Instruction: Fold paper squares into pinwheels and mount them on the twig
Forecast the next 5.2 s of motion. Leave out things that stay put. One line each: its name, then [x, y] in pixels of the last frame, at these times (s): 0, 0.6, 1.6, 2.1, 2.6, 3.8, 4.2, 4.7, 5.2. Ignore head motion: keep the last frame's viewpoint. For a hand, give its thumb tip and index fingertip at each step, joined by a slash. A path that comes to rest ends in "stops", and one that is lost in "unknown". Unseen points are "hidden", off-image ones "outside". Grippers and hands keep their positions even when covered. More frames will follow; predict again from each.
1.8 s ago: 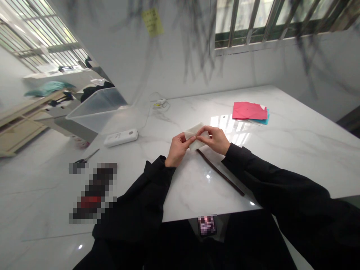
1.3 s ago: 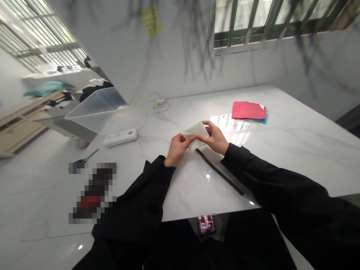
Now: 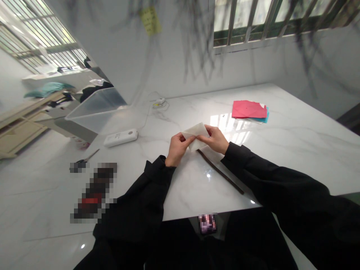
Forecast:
white paper square: [197, 135] [197, 131] [206, 138] [209, 137] [210, 139] [203, 136] [202, 135] [208, 130] [212, 123]
brown twig: [219, 173] [219, 173] [174, 178] [182, 178] [180, 180] [182, 184] [184, 184] [190, 179] [188, 165]
left hand: [197, 135]/[195, 134] [186, 127]/[188, 131] [192, 144]/[191, 133] [200, 146]/[203, 135] [201, 150]/[204, 135] [201, 151]/[204, 136] [202, 149]/[203, 134] [204, 148]/[203, 131] [204, 146]/[206, 138]
right hand: [196, 137]/[195, 133] [198, 133]/[198, 130] [206, 140]/[205, 138] [206, 140]/[207, 137] [206, 142]/[207, 139] [204, 139]/[202, 133] [203, 137]/[201, 130] [208, 131]/[206, 125] [213, 125]/[212, 120]

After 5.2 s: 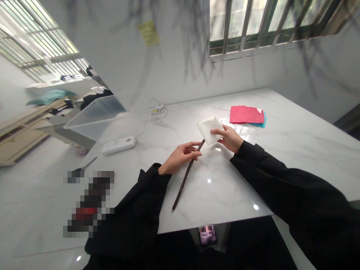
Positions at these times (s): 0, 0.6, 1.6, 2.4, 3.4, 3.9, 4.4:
white paper square: [210, 130] [196, 121] stops
brown twig: [186, 174] [189, 168] [188, 168] stops
left hand: [202, 154]/[204, 145] [194, 145]/[193, 140] stops
right hand: [211, 131]/[210, 127] [214, 124]/[215, 123] [209, 128]/[214, 143] [210, 131]/[211, 129] [209, 127]/[210, 135] [214, 121]/[211, 133] [207, 128]/[206, 147]

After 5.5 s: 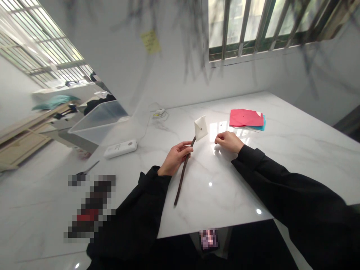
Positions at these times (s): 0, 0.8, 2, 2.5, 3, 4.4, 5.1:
white paper square: [201, 127] [202, 130] [201, 128] [203, 130] [204, 131] [203, 134] [202, 134]
right hand: [217, 141]/[215, 144] [214, 140]/[212, 136] [216, 140]/[214, 145] [217, 140]/[218, 121] [217, 142]/[214, 148] [217, 143]/[216, 143] [219, 141]/[216, 129]

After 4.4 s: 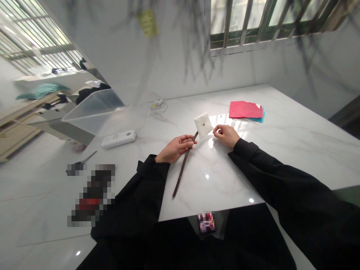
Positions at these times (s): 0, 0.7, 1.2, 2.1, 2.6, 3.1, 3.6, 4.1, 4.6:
white paper square: [203, 124] [201, 124] [199, 122] [202, 124] [202, 123] [199, 122] [200, 122] [199, 121] [192, 114]
small metal pin: [204, 124] [201, 124] [201, 123] [202, 124] [202, 124] [201, 122] [200, 122] [199, 122] [192, 114]
left hand: [195, 144]/[195, 139] [194, 144]/[193, 138] [194, 143]/[193, 138] [194, 144]/[193, 139] [195, 144]/[193, 138] [194, 143]/[192, 137] [193, 142]/[192, 137] [194, 142]/[192, 137] [190, 137]/[189, 132]
right hand: [216, 134]/[214, 135] [218, 132]/[215, 121] [215, 134]/[214, 138] [215, 134]/[213, 137] [218, 132]/[217, 121] [211, 138]/[209, 140] [212, 139]/[208, 137] [210, 140]/[206, 136] [203, 148]/[200, 149]

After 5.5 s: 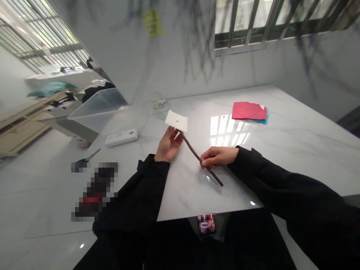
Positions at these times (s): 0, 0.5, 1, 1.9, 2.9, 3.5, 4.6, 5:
white paper square: [177, 121] [176, 125] [183, 128] [185, 129] [191, 129] [190, 130] [192, 132] [189, 130]
brown twig: [200, 159] [203, 163] [210, 165] [201, 173] [206, 170] stops
small metal pin: [177, 121] [176, 125] [183, 128] [186, 129] [190, 131] [190, 132] [193, 135] [194, 133]
left hand: [174, 126]/[175, 125] [175, 126]/[175, 122] [181, 129]/[182, 123] [185, 130]/[185, 125] [192, 135]/[191, 131] [191, 136]/[191, 133] [194, 136]/[194, 136] [189, 132]/[188, 133]
right hand: [201, 166]/[203, 171] [204, 171]/[207, 173] [193, 132]/[191, 138] [191, 135]/[191, 134] [196, 132]/[197, 134] [195, 134]/[197, 135] [194, 135]/[195, 135] [196, 132]/[198, 133]

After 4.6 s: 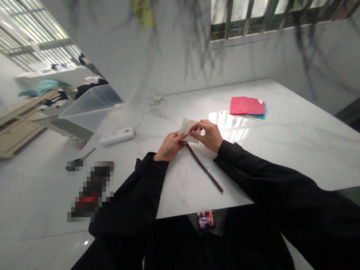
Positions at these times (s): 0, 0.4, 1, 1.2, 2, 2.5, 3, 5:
white paper square: [189, 129] [185, 127] [182, 124] [180, 122] [183, 125] [190, 125] [190, 136] [262, 80]
small metal pin: [189, 132] [191, 130] [222, 117] hidden hidden hidden [220, 115] [220, 115]
left hand: [191, 133]/[191, 134] [185, 129]/[184, 130] [179, 128]/[178, 127] [179, 129]/[178, 126] [190, 133]/[186, 129] [178, 123]/[181, 129] [180, 126]/[179, 126] [171, 121]/[178, 133]
right hand: [191, 133]/[192, 132] [193, 129]/[195, 130] [225, 117]/[222, 117] [226, 116]/[224, 116] [189, 134]/[192, 121] [198, 121]/[199, 132] [191, 133]/[193, 134] [263, 85]/[259, 74]

